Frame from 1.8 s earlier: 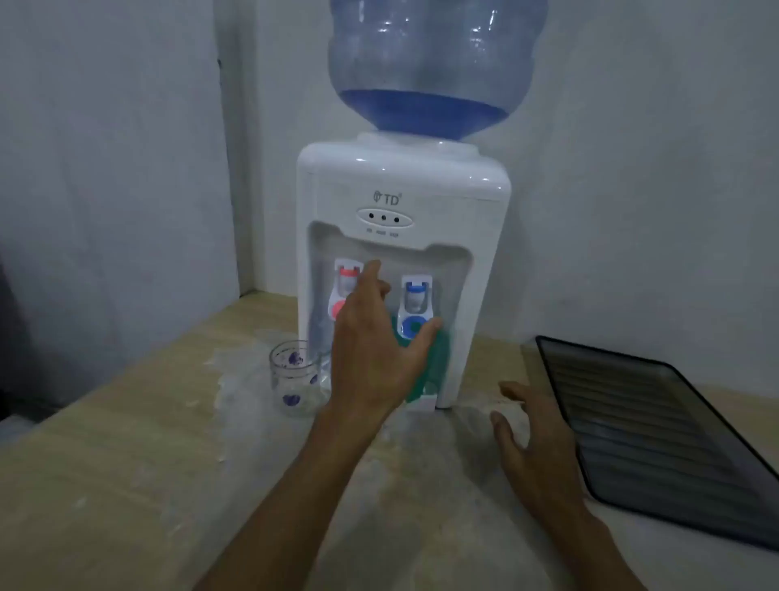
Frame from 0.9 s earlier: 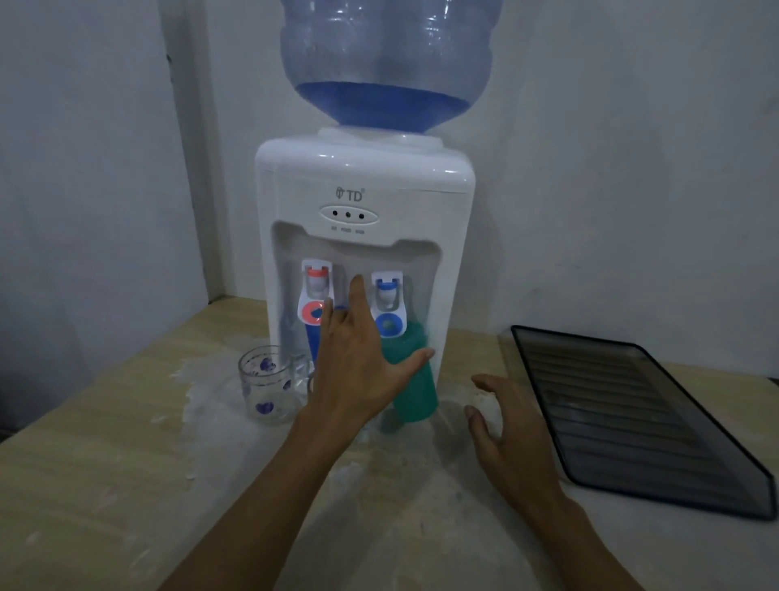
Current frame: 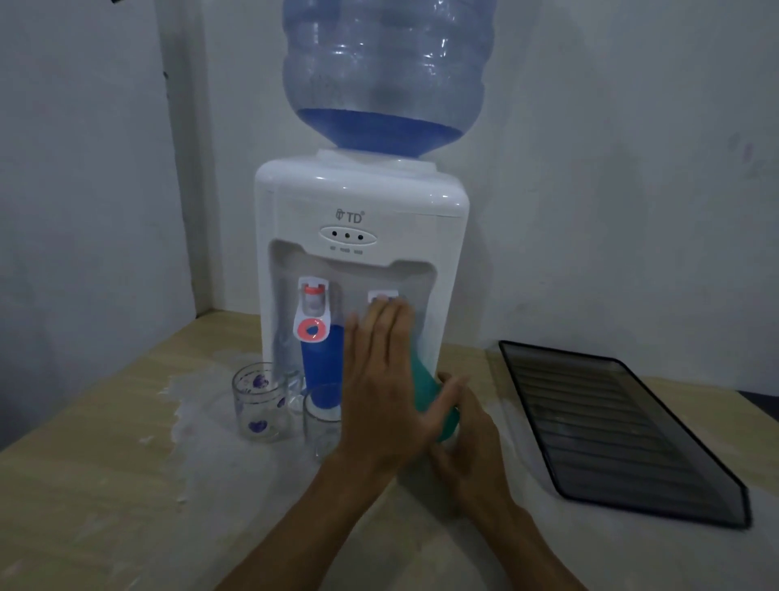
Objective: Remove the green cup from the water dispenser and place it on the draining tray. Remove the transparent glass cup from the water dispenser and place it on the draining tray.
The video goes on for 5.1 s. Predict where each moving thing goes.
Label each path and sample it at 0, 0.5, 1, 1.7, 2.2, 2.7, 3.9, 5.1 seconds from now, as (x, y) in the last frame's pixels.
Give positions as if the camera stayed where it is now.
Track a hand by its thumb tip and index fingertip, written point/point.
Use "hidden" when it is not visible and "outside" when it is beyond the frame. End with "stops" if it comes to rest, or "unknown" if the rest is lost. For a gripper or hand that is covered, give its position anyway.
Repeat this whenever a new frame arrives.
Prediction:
green plastic cup: (428, 396) (461, 391) (463, 393) (541, 363) (642, 372) (603, 366) (613, 361) (613, 361)
left hand: (463, 372)/(405, 303) (485, 423)/(402, 360) (495, 412)/(425, 351) (487, 420)/(452, 378) (503, 444)/(476, 406) (499, 446)/(477, 417) (498, 451)/(477, 419) (339, 413)/(300, 367)
right hand: (407, 421)/(432, 377) (465, 428)/(477, 387) (519, 383)/(488, 380) (559, 372)/(524, 368) (636, 363)/(715, 380) (588, 366)/(652, 332) (573, 372)/(623, 358) (393, 413)/(394, 391)

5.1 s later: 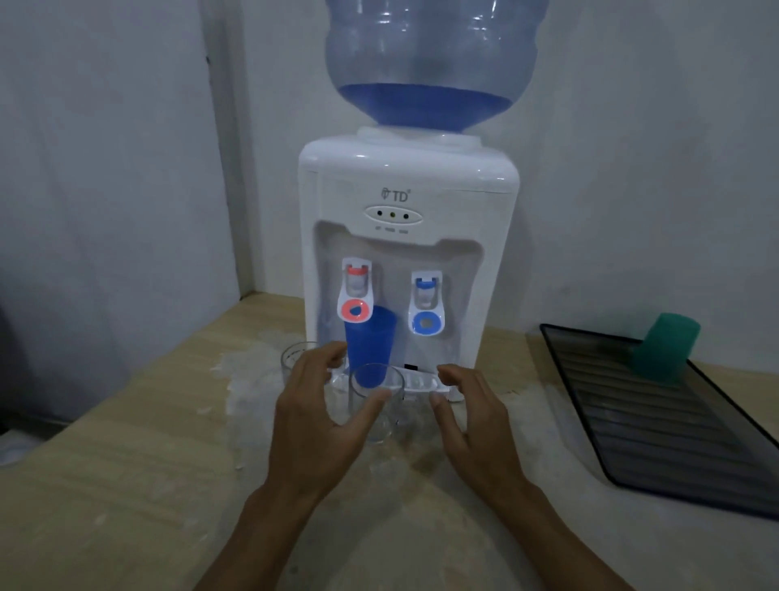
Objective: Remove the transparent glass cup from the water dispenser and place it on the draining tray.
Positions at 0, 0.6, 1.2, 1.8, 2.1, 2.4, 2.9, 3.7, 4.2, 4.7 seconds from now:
plain clear glass mug: (376, 402) (382, 402) (419, 410) (496, 367) (585, 341) (657, 338) (666, 349) (655, 358) (686, 379) (687, 375)
left hand: (387, 391)/(347, 346) (409, 416)/(370, 366) (452, 444)/(410, 378) (433, 419)/(420, 382) (484, 423)/(474, 397) (544, 382)/(533, 365) (546, 385)/(538, 388) (542, 381)/(530, 379) stops
right hand: (437, 393)/(438, 371) (436, 402)/(435, 379) (417, 450)/(423, 397) (504, 394)/(477, 361) (603, 358)/(570, 331) (676, 360)/(649, 338) (682, 368)/(672, 353) (667, 387)/(687, 341) (721, 396)/(673, 360) (670, 379)/(685, 352)

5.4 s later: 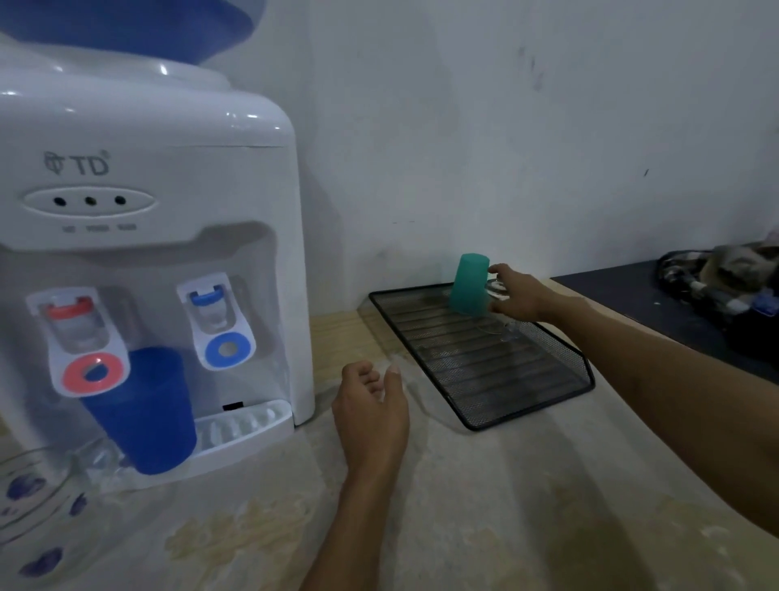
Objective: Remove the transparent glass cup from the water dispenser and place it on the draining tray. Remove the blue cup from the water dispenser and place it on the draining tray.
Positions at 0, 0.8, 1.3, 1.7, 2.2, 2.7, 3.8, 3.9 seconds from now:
blue plastic cup: (146, 411) (146, 411) (146, 411) (146, 411) (146, 411) (158, 415) (315, 407) (321, 397)
left hand: (387, 362)/(372, 360) (383, 375)/(371, 357) (288, 466)/(272, 434) (110, 508)/(74, 487) (176, 373)/outside (189, 384)/outside (267, 433)/(287, 402) (309, 426)/(305, 404)
right hand: (488, 307)/(492, 271) (412, 338)/(418, 306) (345, 437)/(339, 404) (297, 451)/(284, 418) (288, 451)/(276, 416) (300, 445)/(291, 412) (308, 432)/(323, 360) (322, 419)/(332, 353)

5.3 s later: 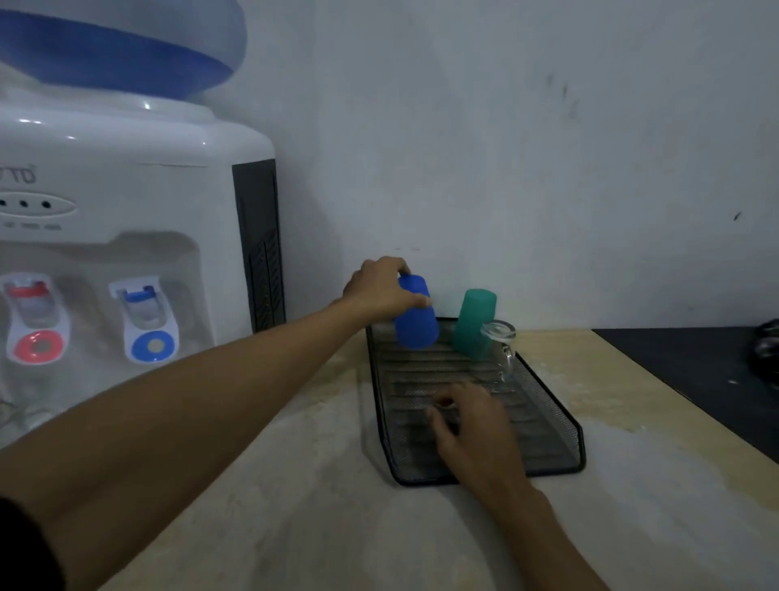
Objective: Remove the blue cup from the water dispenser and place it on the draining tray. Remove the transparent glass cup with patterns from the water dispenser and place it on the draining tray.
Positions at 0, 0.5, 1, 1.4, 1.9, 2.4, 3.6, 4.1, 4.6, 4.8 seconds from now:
blue plastic cup: (414, 312) (407, 329) stops
glass mug with purple patterns: outside outside outside outside outside outside outside (109, 441) (286, 337) (340, 322)
left hand: (433, 301)/(409, 275) (425, 317)/(408, 298) (428, 312)/(406, 298) (438, 312)/(405, 284) (378, 402)/(361, 356) (131, 514)/(130, 447) (29, 476)/outside (111, 471)/(77, 402) (295, 367)/(271, 310) (337, 348)/(317, 299)
right hand: (429, 407)/(434, 405) (427, 406)/(431, 404) (425, 407)/(430, 405) (426, 408)/(430, 408) (411, 411)/(416, 392) (214, 481)/(216, 459) (172, 465)/(175, 439) (159, 469)/(171, 417) (304, 357)/(279, 336) (355, 343)/(334, 318)

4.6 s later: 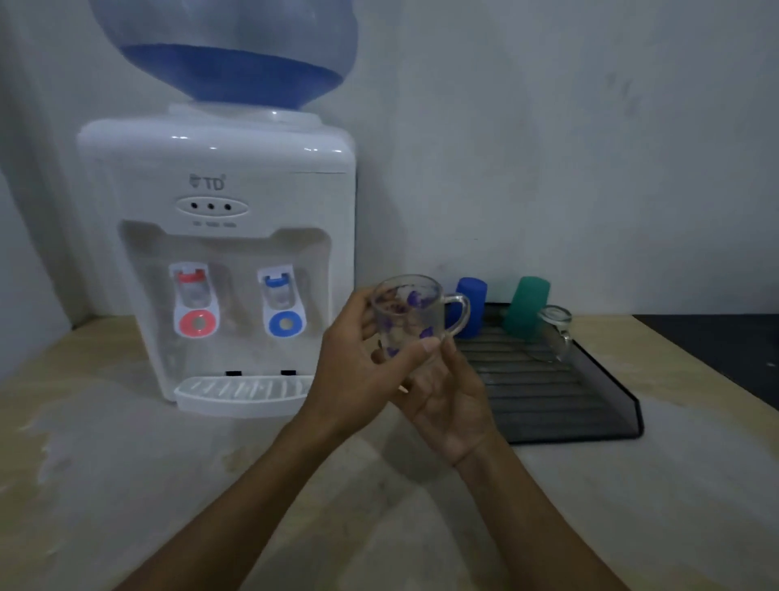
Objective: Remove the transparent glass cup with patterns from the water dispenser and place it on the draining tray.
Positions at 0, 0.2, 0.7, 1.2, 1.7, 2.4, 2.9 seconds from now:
glass mug with purple patterns: (409, 317) (450, 305) (522, 313) (518, 313) (493, 322) (477, 335) (481, 337)
left hand: (431, 340)/(404, 294) (461, 326)/(432, 285) (480, 407)/(459, 354) (477, 417)/(459, 362) stops
right hand: (430, 333)/(392, 317) (470, 322)/(435, 302) (534, 329)/(522, 313) (519, 333)/(546, 301) (501, 339)/(484, 309) (492, 329)/(465, 320) (473, 338)/(470, 312)

